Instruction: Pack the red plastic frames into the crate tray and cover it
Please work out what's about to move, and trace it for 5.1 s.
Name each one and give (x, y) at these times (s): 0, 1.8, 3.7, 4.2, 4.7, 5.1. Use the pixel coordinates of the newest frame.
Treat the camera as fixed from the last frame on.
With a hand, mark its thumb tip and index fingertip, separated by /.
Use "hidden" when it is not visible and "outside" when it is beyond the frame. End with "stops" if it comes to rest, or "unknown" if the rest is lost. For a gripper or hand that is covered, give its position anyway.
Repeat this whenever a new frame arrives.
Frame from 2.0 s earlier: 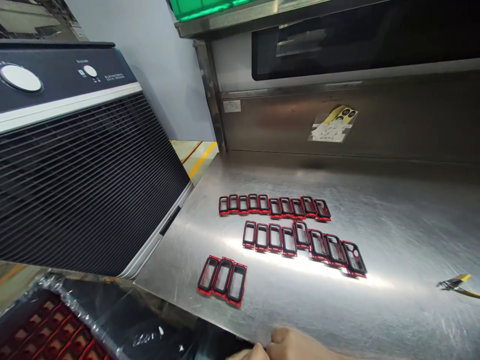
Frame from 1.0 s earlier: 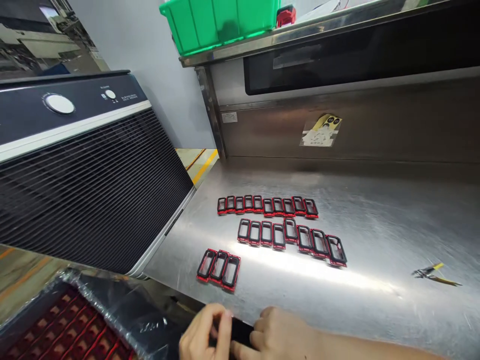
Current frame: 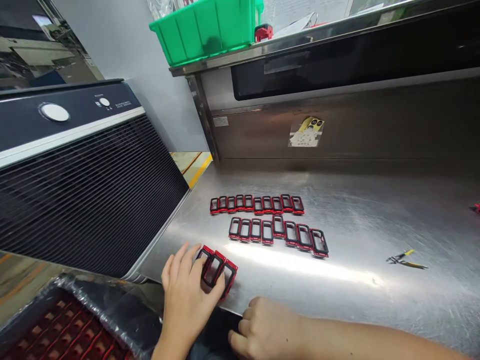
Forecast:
first set of three red-and-black plastic frames: (215, 270) (192, 337) hidden hidden hidden (213, 269)
left hand: (216, 272)/(209, 264) (178, 323)/(211, 318) unknown
right hand: (236, 346)/(243, 343) (238, 354)/(244, 352) (231, 350)/(238, 351) (235, 351)/(247, 355) (237, 352)/(243, 353) (239, 348)/(246, 350)

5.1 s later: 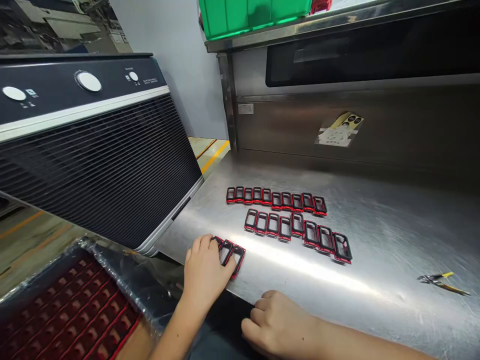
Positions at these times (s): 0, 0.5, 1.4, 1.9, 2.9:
left hand: (228, 254)/(222, 248) (196, 250)/(202, 249) (223, 260)/(228, 256) (201, 256)/(208, 248) (214, 264)/(210, 244)

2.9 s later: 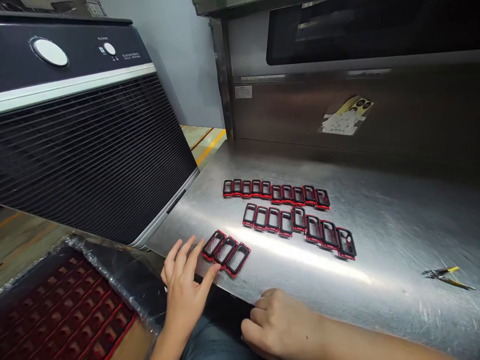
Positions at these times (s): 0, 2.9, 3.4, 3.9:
first set of three red-and-black plastic frames: (226, 253) outside outside hidden
left hand: (210, 263)/(205, 242) outside outside (134, 275)/(139, 264)

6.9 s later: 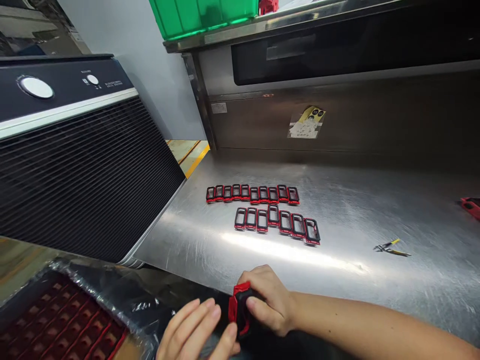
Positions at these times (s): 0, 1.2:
single red-and-black plastic frame: (240, 310) (238, 286)
left hand: (229, 329)/(230, 330) (235, 295)/(236, 291)
right hand: (248, 307)/(245, 307) (239, 279)/(250, 294)

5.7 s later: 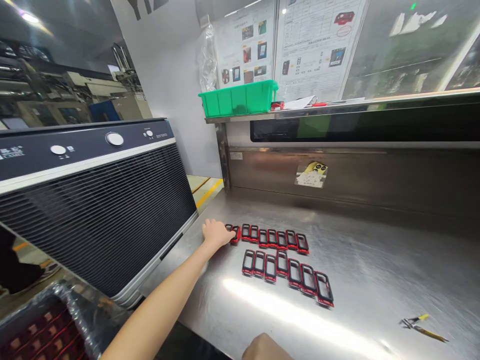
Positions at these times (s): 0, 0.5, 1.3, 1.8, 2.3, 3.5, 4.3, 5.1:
second set of three red-and-black plastic frames: (229, 233) (211, 291) (209, 305) (209, 305) (209, 305) (216, 331) outside outside
left hand: (230, 232)/(222, 229) (211, 292)/(206, 286) (185, 298)/(186, 298) (170, 314)/(172, 321) (178, 311)/(183, 310) (213, 335)/(213, 331) outside outside/(208, 350)

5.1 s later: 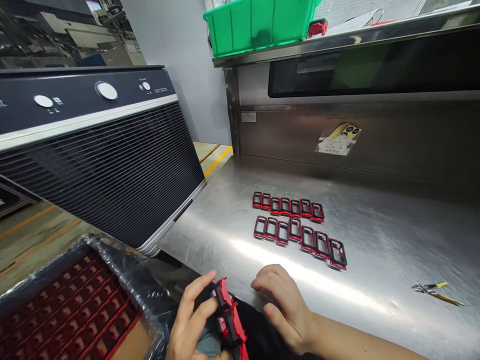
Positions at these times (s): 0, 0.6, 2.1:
second set of three red-and-black plastic frames: (229, 320) (235, 320) (219, 314)
left hand: (221, 324)/(224, 299) (222, 328)/(228, 303) (213, 304)/(241, 302)
right hand: (270, 315)/(253, 294) (268, 313)/(253, 296) (264, 314)/(247, 279)

